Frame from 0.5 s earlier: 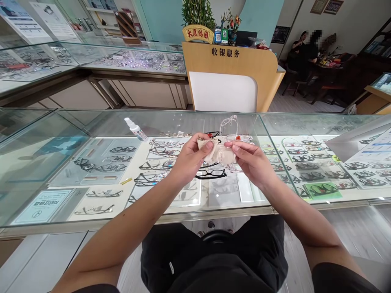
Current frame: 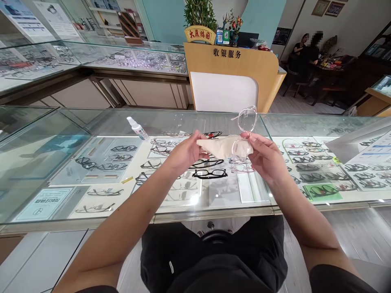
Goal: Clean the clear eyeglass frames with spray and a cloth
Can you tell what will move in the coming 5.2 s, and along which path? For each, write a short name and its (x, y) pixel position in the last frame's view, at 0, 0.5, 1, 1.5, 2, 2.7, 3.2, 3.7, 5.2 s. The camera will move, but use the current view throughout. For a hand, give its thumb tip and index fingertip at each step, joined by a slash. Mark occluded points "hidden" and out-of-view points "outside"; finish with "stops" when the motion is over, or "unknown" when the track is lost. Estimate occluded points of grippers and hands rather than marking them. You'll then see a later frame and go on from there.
clear pink eyeglasses: (246, 135) (246, 136) (235, 150) (240, 143) (234, 142) (235, 140) (230, 142) stops
beige cleaning cloth: (224, 147) (226, 152) (227, 166) (227, 161) (218, 152) (224, 156) (227, 161) (226, 160) (224, 159)
left hand: (207, 134)/(207, 144) (219, 161)/(216, 165) (228, 177)/(231, 164) (219, 167)/(221, 168) (219, 155)/(215, 146) (219, 147)/(220, 148) (230, 160)/(224, 153) (232, 158)/(230, 155) (228, 153)/(226, 158)
right hand: (249, 137)/(245, 135) (250, 138)/(245, 138) (240, 153)/(236, 151) (245, 146)/(241, 146) (239, 144)/(235, 144) (237, 142)/(232, 142) (230, 147)/(226, 147) stops

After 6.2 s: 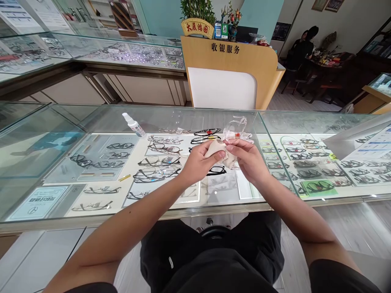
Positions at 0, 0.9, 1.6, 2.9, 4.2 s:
clear pink eyeglasses: (232, 139) (232, 139) (205, 166) (210, 152) (236, 123)
beige cleaning cloth: (220, 152) (209, 139) (206, 149) (203, 150) (120, 150)
left hand: (228, 151)/(225, 149) (199, 128)/(215, 134) (218, 155)/(216, 156) (215, 139)/(210, 154) (118, 130)/(101, 119)
right hand: (226, 146)/(228, 145) (226, 154)/(221, 156) (216, 162)/(210, 167) (226, 156)/(220, 158) (254, 133)/(247, 129)

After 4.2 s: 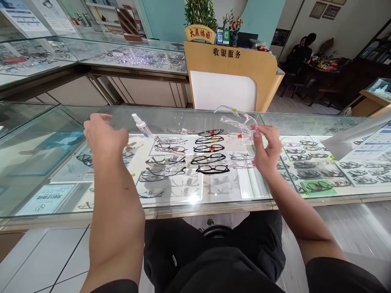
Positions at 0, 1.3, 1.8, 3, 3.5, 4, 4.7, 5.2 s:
clear pink eyeglasses: (239, 124) (232, 85) (233, 85) (231, 60) stops
beige cleaning cloth: (129, 149) (127, 135) stops
left hand: (127, 130)/(112, 119) (234, 103)/(228, 70) (235, 97)/(223, 76) (216, 79)/(197, 56) (218, 74)/(193, 46) (220, 71)/(196, 48) (216, 71)/(194, 41) (214, 73)/(190, 42)
right hand: (256, 133)/(250, 129) (261, 85)/(246, 92) (258, 83)/(249, 73) (259, 77)/(262, 53) (249, 80)/(267, 58) (248, 77)/(260, 62) (248, 76)/(261, 63) (249, 76)/(266, 60)

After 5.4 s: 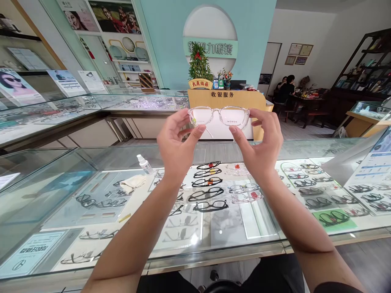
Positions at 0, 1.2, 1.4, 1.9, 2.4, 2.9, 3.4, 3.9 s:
left hand: (206, 127)/(189, 110) (215, 134)/(189, 114) (213, 132)/(194, 114) (212, 131)/(194, 115) (212, 134)/(185, 116) (212, 136)/(189, 112) (212, 136)/(189, 111) (213, 133)/(194, 113)
right hand: (232, 127)/(245, 114) (233, 130)/(244, 113) (233, 130)/(247, 112) (226, 132)/(242, 113) (243, 126)/(243, 115) (248, 122)/(246, 120) stops

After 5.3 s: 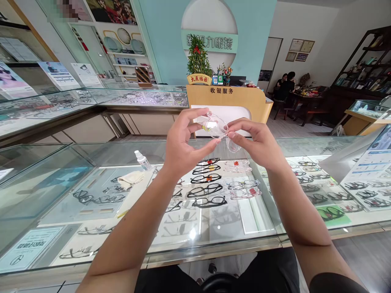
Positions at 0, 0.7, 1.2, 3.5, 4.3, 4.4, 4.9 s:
clear pink eyeglasses: (221, 130) (222, 120) (221, 124) hidden (248, 139) (233, 130) (212, 118)
left hand: (222, 144)/(210, 112) (214, 130)/(212, 138) (224, 133)/(223, 132) unknown
right hand: (227, 134)/(226, 138) (228, 128)/(229, 130) (222, 135)/(218, 132) (259, 148)/(295, 150) (247, 149)/(262, 157) (246, 143)/(255, 151) (214, 137)/(222, 131)

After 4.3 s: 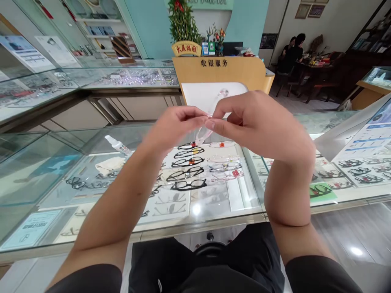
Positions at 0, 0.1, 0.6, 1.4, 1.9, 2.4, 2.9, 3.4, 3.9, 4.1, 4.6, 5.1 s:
clear pink eyeglasses: (211, 116) (195, 105) (152, 87) (157, 92) (152, 102) (156, 94) (167, 99) (180, 104) (173, 100) (159, 94) (139, 83) (162, 96)
left hand: (211, 118)/(205, 119) (193, 111)/(193, 113) (150, 94)/(158, 100) (152, 96)/(157, 102) (150, 110)/(151, 111) (153, 98)/(159, 103) (164, 104)/(170, 109) (179, 112)/(180, 113) (159, 95)/(162, 100) (144, 86)/(148, 95) (135, 82)/(138, 92) (163, 100)/(165, 105)
right hand: (201, 129)/(223, 138) (200, 120)/(214, 131) (156, 113)/(171, 105) (190, 101)/(192, 95) (203, 93)/(207, 90) (179, 110)/(186, 117) (187, 105)/(194, 109) (171, 112)/(188, 110) (184, 105)/(198, 106) (189, 104)/(202, 105) (191, 142)/(191, 130) (182, 116)/(179, 121)

